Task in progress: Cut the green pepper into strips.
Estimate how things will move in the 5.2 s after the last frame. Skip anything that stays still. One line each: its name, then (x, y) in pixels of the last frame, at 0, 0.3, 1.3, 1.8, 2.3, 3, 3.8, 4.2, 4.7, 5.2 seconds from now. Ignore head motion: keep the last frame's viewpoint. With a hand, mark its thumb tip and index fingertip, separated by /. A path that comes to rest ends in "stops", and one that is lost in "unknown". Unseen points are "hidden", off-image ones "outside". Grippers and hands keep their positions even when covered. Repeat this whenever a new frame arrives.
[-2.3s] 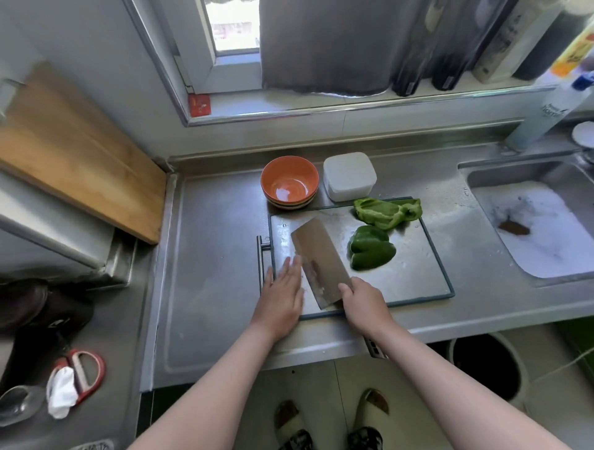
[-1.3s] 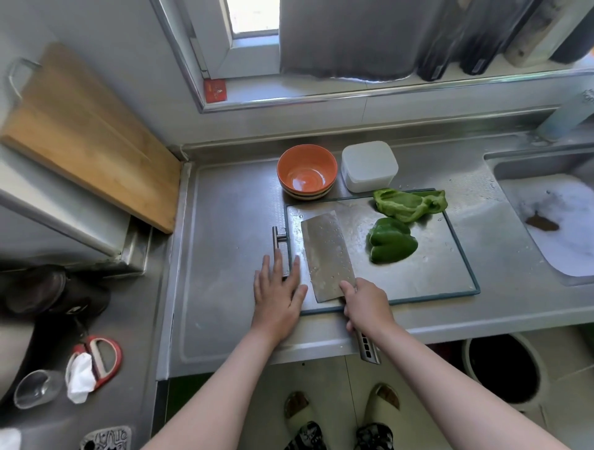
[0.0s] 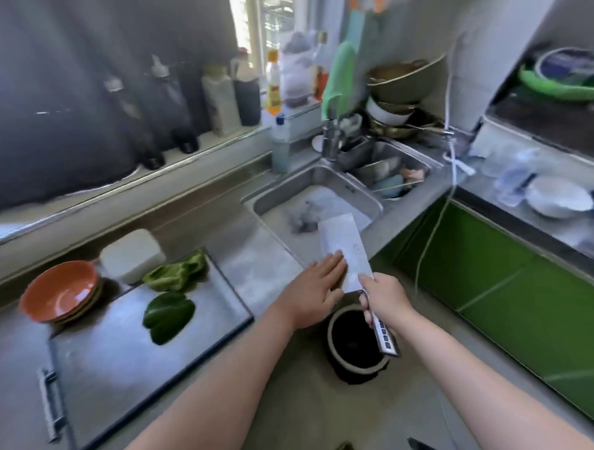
steel cleaver: (346, 252) (418, 258) (434, 262) (434, 266) (437, 272) (298, 229) (137, 289) (121, 296) (111, 299) (57, 335)
green pepper piece: (169, 316) (169, 316) (169, 316) (169, 316) (169, 316) (169, 316) (145, 328) (120, 327) (111, 340) (103, 338)
left hand: (341, 286)/(344, 255) (404, 298)/(409, 268) (380, 284)/(394, 278) (393, 304)/(419, 281) (390, 298)/(391, 299) (274, 271)/(278, 272) (143, 348)/(136, 321) (100, 329)/(108, 330) (86, 357)/(75, 351) (98, 359)/(104, 343)
right hand: (364, 275)/(363, 292) (432, 278)/(430, 294) (450, 280)/(449, 294) (448, 283)/(452, 301) (452, 290)/(457, 309) (324, 248)/(328, 263) (167, 292)/(180, 301) (155, 294)/(172, 299) (150, 295)/(146, 305) (99, 321)/(107, 324)

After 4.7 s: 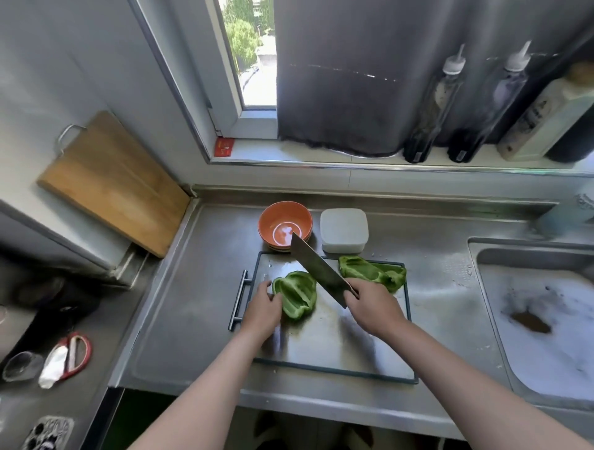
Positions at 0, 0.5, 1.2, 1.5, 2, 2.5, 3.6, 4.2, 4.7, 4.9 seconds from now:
steel cleaver: (321, 271) (278, 274) (287, 276) (290, 278) (288, 279) (293, 281) (322, 262) (360, 296) (360, 305) (361, 318)
green pepper piece: (296, 294) (295, 292) (301, 294) (303, 294) (300, 294) (298, 296) (301, 286) (323, 303) (330, 307) (327, 310)
left hand: (277, 295)/(272, 282) (283, 305)/(291, 294) (289, 304)/(296, 298) (290, 304)/(297, 298) (289, 306)/(295, 301) (285, 311)/(291, 303) (260, 288)/(273, 285) (316, 309)/(316, 299) (319, 316)/(324, 302) (318, 318)/(316, 310)
right hand: (351, 293)/(342, 298) (308, 289)/(310, 293) (326, 291)/(318, 294) (330, 294)/(321, 295) (330, 297)/(320, 299) (327, 302)/(322, 306) (343, 285)/(340, 294) (380, 326)/(382, 348) (388, 335)/(389, 352) (388, 344)/(388, 359)

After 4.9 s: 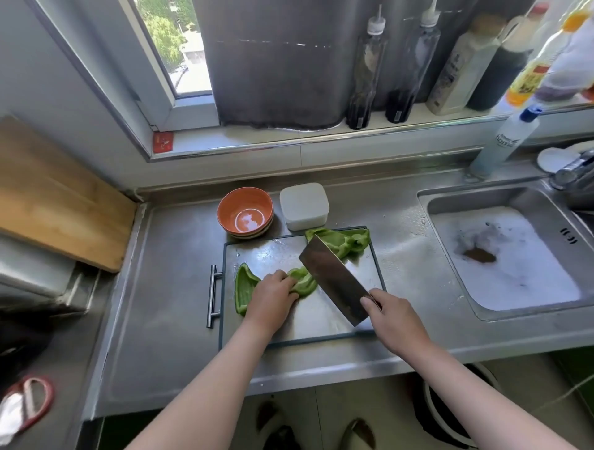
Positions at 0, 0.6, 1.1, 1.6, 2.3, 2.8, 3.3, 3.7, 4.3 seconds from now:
steel cleaver: (336, 281) (347, 276) (340, 289) (345, 293) (342, 290) (336, 295) (331, 300) (324, 302) (336, 271)
green pepper piece: (303, 282) (307, 283) (311, 289) (313, 291) (311, 295) (308, 299) (300, 301) (296, 302) (307, 292)
left hand: (296, 292)/(293, 286) (303, 289)/(300, 268) (305, 287)/(296, 294) (301, 285)/(302, 290) (301, 303)/(298, 284) (300, 307)/(293, 285) (304, 304)/(285, 276) (298, 306)/(282, 282) (284, 299)/(294, 281)
right hand: (364, 298)/(367, 312) (375, 296)/(380, 314) (366, 305)/(371, 325) (373, 309)/(376, 327) (370, 298)/(374, 314) (364, 303)/(370, 321) (358, 310)/(366, 327) (350, 310)/(358, 326) (364, 280)/(370, 295)

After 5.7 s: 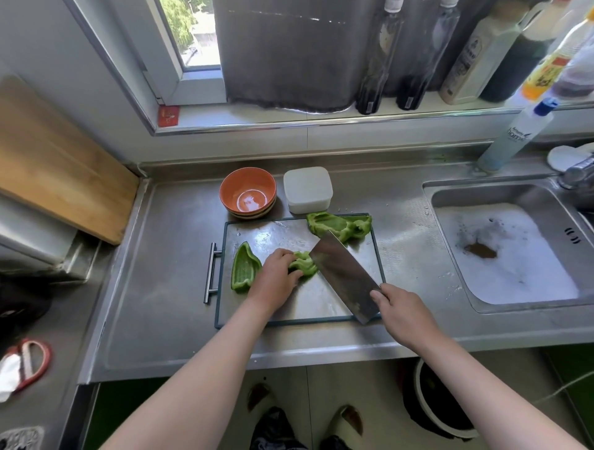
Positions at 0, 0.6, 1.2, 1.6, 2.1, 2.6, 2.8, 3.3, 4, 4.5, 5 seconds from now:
steel cleaver: (345, 277) (345, 286) (336, 282) (336, 276) (340, 251) (312, 240) (306, 238) (313, 229) (298, 226) (364, 200) (350, 201)
green pepper piece: (303, 264) (300, 266) (296, 266) (297, 267) (302, 266) (291, 268) (291, 268) (290, 274) (262, 237) (251, 236) (251, 236)
long green pepper piece: (329, 225) (329, 225) (329, 225) (329, 225) (329, 225) (329, 225) (329, 225) (329, 225) (329, 225) (332, 224) (317, 248)
left hand: (300, 269)/(296, 257) (294, 274)/(293, 261) (293, 277)/(294, 267) (300, 273)/(291, 263) (296, 267)/(292, 267) (255, 228)/(261, 224) (238, 243)/(241, 238) (275, 267)/(289, 263) (247, 233)/(254, 224) (321, 224)/(329, 203) (314, 257)/(299, 243)
right hand: (376, 290)/(379, 306) (374, 294)/(379, 312) (362, 292)/(364, 308) (364, 287)/(369, 306) (368, 264)/(375, 281) (339, 249)/(340, 265) (331, 245)/(335, 263) (340, 239)/(345, 257) (320, 239)/(322, 257) (383, 228)/(379, 238) (373, 226)/(372, 238)

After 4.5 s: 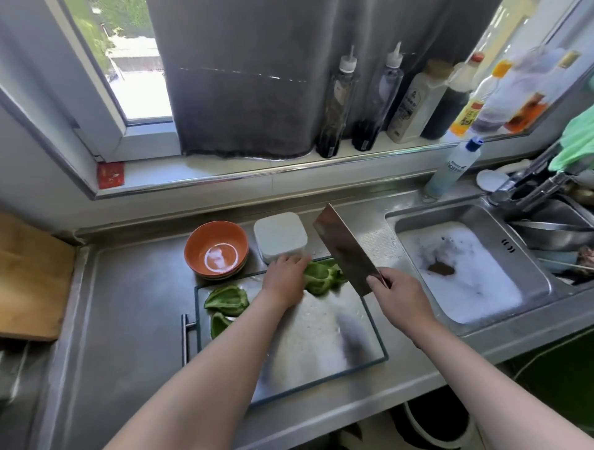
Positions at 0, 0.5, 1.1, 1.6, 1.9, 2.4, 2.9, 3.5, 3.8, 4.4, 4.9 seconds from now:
steel cleaver: (348, 251) (335, 254) (338, 288) (342, 312) (344, 323) (346, 331) (339, 323) (333, 327) (324, 325) (324, 315) (300, 286)
long green pepper piece: (318, 277) (307, 306) (313, 317) (314, 322) (310, 321) (307, 322) (305, 322) (301, 325) (295, 326) (304, 328) (304, 328)
left hand: (304, 275)/(308, 251) (302, 312)/(284, 299) (294, 314)/(300, 292) (304, 327)/(311, 320) (302, 320)/(303, 318) (294, 334)/(292, 315) (293, 327)/(292, 303) (286, 330)/(287, 301) (287, 335)/(289, 312) (304, 315)/(297, 305) (264, 296)/(266, 299)
right hand: (371, 278)/(371, 290) (361, 277)/(363, 289) (366, 306)/(373, 321) (368, 331)/(373, 349) (368, 346)/(374, 365) (368, 354)/(366, 369) (360, 342)/(362, 357) (355, 345)/(360, 361) (345, 342)/(354, 359) (347, 334)/(347, 349) (324, 298)/(323, 316)

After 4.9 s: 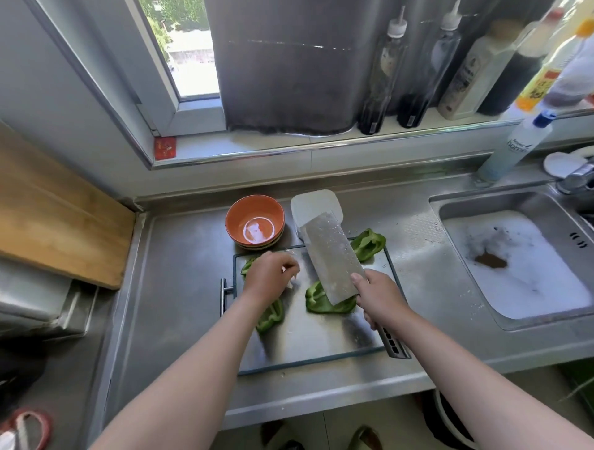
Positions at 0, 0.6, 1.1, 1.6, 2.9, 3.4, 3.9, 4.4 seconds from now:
steel cleaver: (332, 259) (403, 230) (411, 243) (402, 258) (364, 257) (340, 263) (332, 262) (331, 263)
small green pepper piece: (368, 245) (364, 242) (374, 243) (370, 250) (331, 267) stops
left hand: (296, 267)/(298, 270) (343, 245)/(344, 236) (357, 244)/(347, 240) (359, 261)/(357, 255) (318, 277)/(317, 278) (331, 288)/(321, 271) (313, 272)/(329, 261) (304, 276)/(325, 270)
right hand: (356, 273)/(353, 290) (424, 252)/(427, 272) (433, 265)/(438, 284) (424, 275)/(428, 294) (393, 278)/(382, 267) (379, 276)/(366, 268) (379, 289)/(370, 281) (377, 275)/(362, 268)

